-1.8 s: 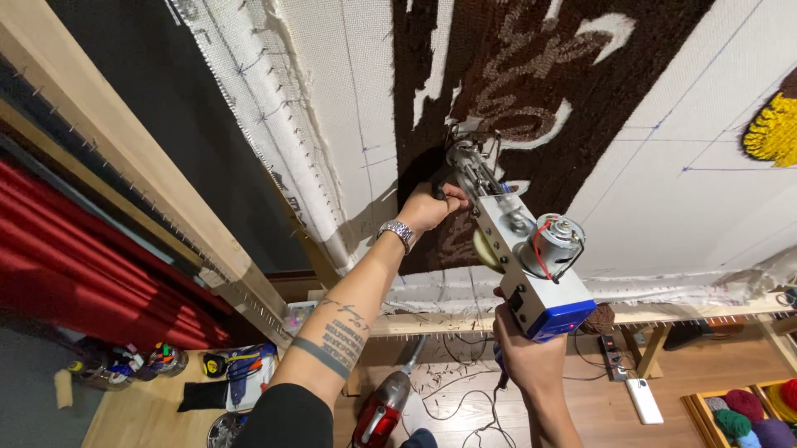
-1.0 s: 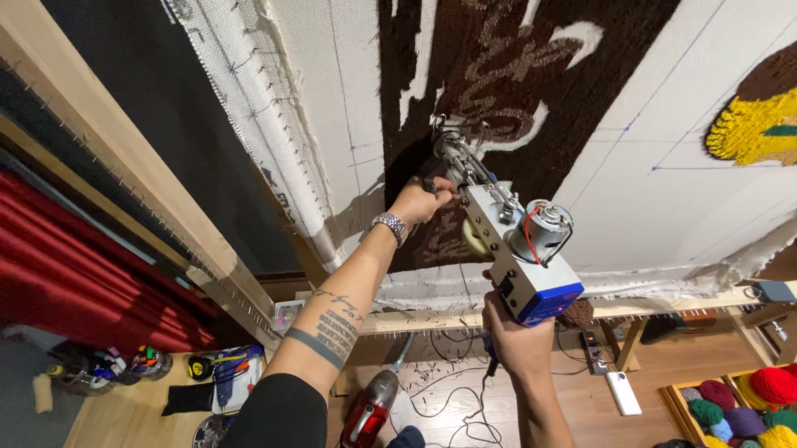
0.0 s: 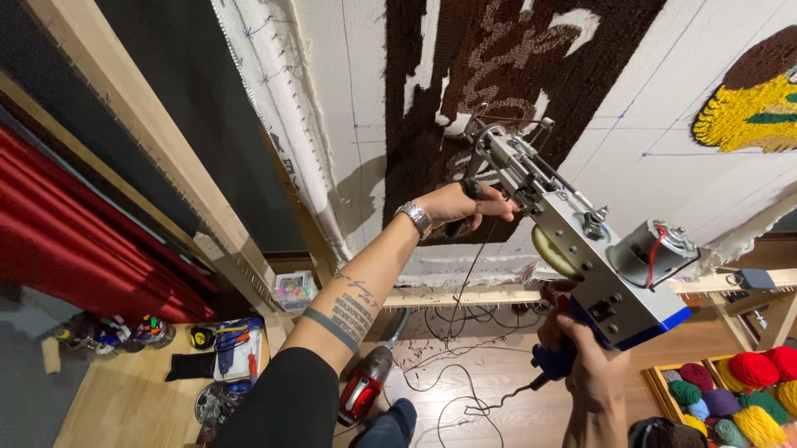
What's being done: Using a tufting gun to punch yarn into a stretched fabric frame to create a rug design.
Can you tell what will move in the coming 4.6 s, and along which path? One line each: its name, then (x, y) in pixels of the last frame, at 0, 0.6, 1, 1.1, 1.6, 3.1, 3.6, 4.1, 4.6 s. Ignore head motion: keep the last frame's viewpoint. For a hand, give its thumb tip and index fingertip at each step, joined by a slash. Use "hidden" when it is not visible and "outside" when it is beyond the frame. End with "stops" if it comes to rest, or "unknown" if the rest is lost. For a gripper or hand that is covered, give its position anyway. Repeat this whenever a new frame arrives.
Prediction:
silver and blue tufting gun: (580, 249) (539, 251) (533, 250) (532, 247) (496, 232) (505, 229) (509, 224) (513, 219) (527, 224)
left hand: (508, 203)/(510, 214) (478, 227)/(482, 232) (478, 228)/(481, 232) (478, 227)/(480, 230) (456, 196)/(452, 200) (461, 191)/(444, 199) (464, 186)/(467, 176) (450, 192)/(468, 179) (473, 188)/(461, 187)
right hand: (563, 320)/(564, 302) (527, 311)/(522, 291) (522, 309)/(518, 287) (521, 306)/(516, 284) (478, 281)/(484, 274) (483, 280)/(487, 264) (490, 276)/(496, 260) (491, 274)/(495, 262) (509, 286)/(512, 269)

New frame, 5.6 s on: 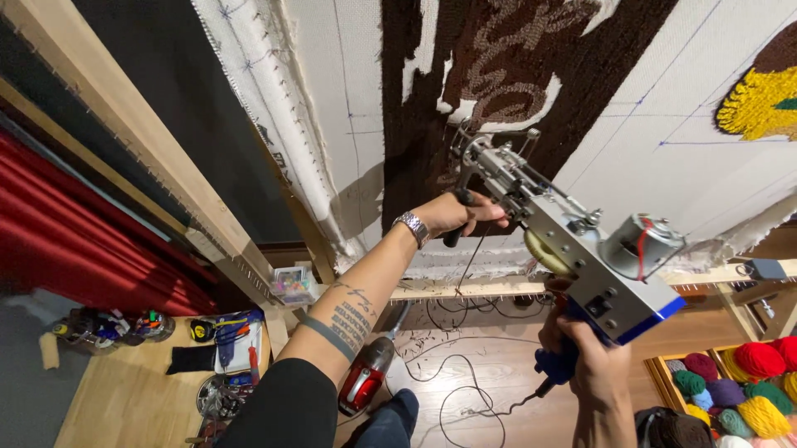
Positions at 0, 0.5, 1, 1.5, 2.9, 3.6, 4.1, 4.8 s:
silver and blue tufting gun: (570, 246) (551, 241) (571, 257) (591, 326) (452, 313) (477, 274) (523, 300) (535, 301)
left hand: (501, 208)/(499, 222) (485, 220)/(489, 224) (496, 229)/(501, 233) (487, 280)/(487, 281) (378, 297)/(369, 314) (389, 285)/(385, 279) (429, 272)/(430, 284) (442, 276)/(449, 276)
right hand: (564, 322)/(557, 294) (544, 308)/(535, 283) (571, 327)/(561, 302) (520, 344)/(500, 297) unknown

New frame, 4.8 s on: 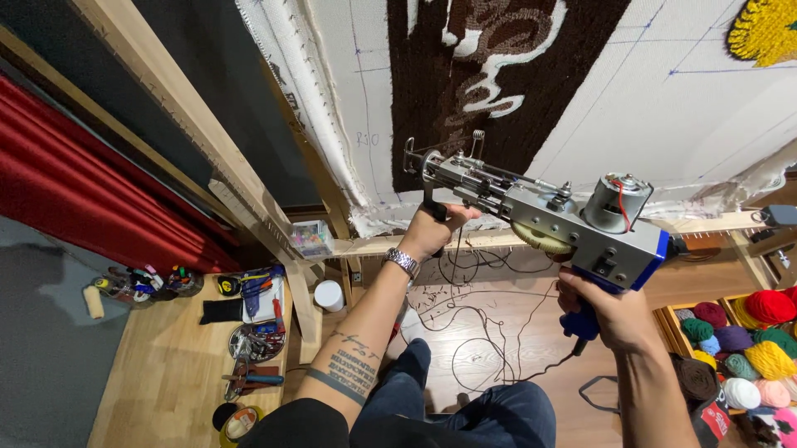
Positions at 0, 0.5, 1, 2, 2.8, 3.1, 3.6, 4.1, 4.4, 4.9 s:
silver and blue tufting gun: (563, 230) (556, 221) (545, 195) (529, 178) (497, 169) (495, 168) (497, 170) (496, 167) stops
left hand: (468, 214)/(475, 214) (475, 209)/(471, 206) (457, 158)/(440, 173) (447, 139)/(428, 162) (424, 120)/(408, 128) (420, 119)/(405, 123) (418, 119)/(405, 125) (414, 114)/(404, 111) (411, 113)/(405, 109) (415, 103)/(404, 96)
right hand: (567, 278)/(570, 278) (560, 272)/(564, 271) (527, 246)/(539, 244) (509, 224)/(517, 224) (471, 212)/(477, 213) (471, 204)/(478, 201) (472, 208)/(478, 207) (471, 207)/(479, 202) (473, 206)/(479, 200) (471, 208)/(481, 209)

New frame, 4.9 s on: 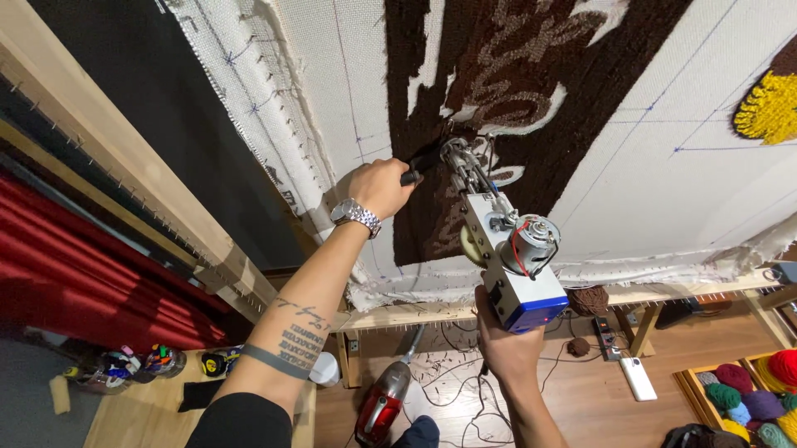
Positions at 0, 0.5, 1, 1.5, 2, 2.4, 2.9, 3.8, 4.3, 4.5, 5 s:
silver and blue tufting gun: (506, 246) (505, 247) (502, 250) (509, 251) (575, 272) (604, 270) (597, 271) (572, 266) (556, 261) (556, 262) (548, 259)
left hand: (416, 182)/(405, 175) (415, 182)/(404, 179) (414, 183)/(402, 179) (427, 191)/(409, 197) (507, 236)/(509, 242) (517, 238)/(519, 243) (505, 238)/(510, 248) (499, 244)/(498, 237) (483, 244)/(487, 228) (487, 240)/(486, 226) (489, 237)/(484, 231)
right hand: (478, 295)/(488, 294) (475, 304)/(487, 292) (476, 297)/(487, 288) (483, 302)/(491, 295) (558, 341)/(564, 332) (585, 343)/(590, 335) (588, 333)/(589, 332) (558, 325)/(553, 308) (542, 318)/(539, 302) (543, 318)/(540, 303) (534, 318)/(535, 306)

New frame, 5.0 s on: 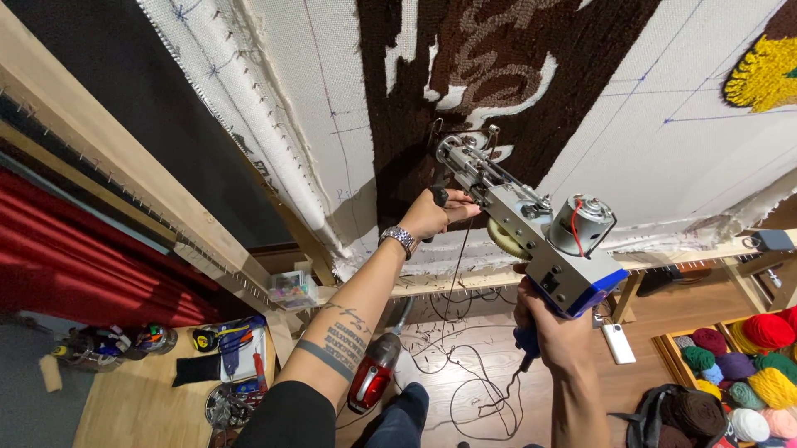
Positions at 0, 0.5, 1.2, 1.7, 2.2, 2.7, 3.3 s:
silver and blue tufting gun: (536, 231) (516, 221) (492, 223) (493, 226) (501, 224) (503, 221) (547, 256)
left hand: (476, 211)/(470, 205) (458, 197)/(450, 195) (418, 173)/(395, 185) (412, 171)/(389, 178) (413, 166)/(389, 170) (416, 162)/(390, 174) (460, 207)/(441, 226)
right hand: (521, 292)/(523, 279) (505, 278)/(507, 262) (478, 277)/(483, 263) (478, 279)/(482, 266) (481, 278)/(485, 265) (482, 279)/(487, 263) (545, 323)/(538, 311)

